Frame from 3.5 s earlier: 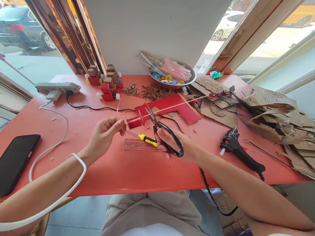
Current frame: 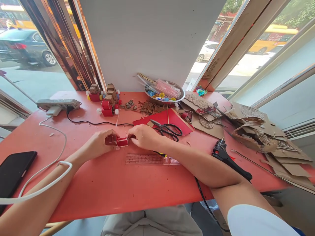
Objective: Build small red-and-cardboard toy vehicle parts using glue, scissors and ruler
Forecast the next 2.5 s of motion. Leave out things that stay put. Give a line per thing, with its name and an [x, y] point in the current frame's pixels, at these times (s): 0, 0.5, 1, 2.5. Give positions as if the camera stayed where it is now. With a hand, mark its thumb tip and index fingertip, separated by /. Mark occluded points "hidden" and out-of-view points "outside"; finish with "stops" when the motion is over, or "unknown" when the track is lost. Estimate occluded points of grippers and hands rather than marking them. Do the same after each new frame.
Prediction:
left hand: [119, 146]/[116, 142] [117, 147]/[120, 132] [107, 136]/[105, 125] [101, 121]/[95, 121]
right hand: [131, 138]/[126, 141] [149, 104]/[148, 101] [165, 104]/[162, 103] [161, 102]/[156, 100]

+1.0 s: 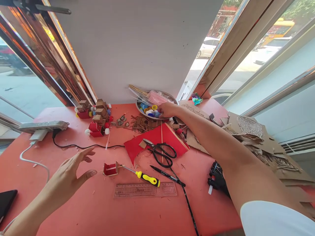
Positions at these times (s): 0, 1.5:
left hand: [94, 166]/[94, 149] [86, 151]/[81, 148]
right hand: [159, 117]/[156, 115] [154, 115]/[149, 112]

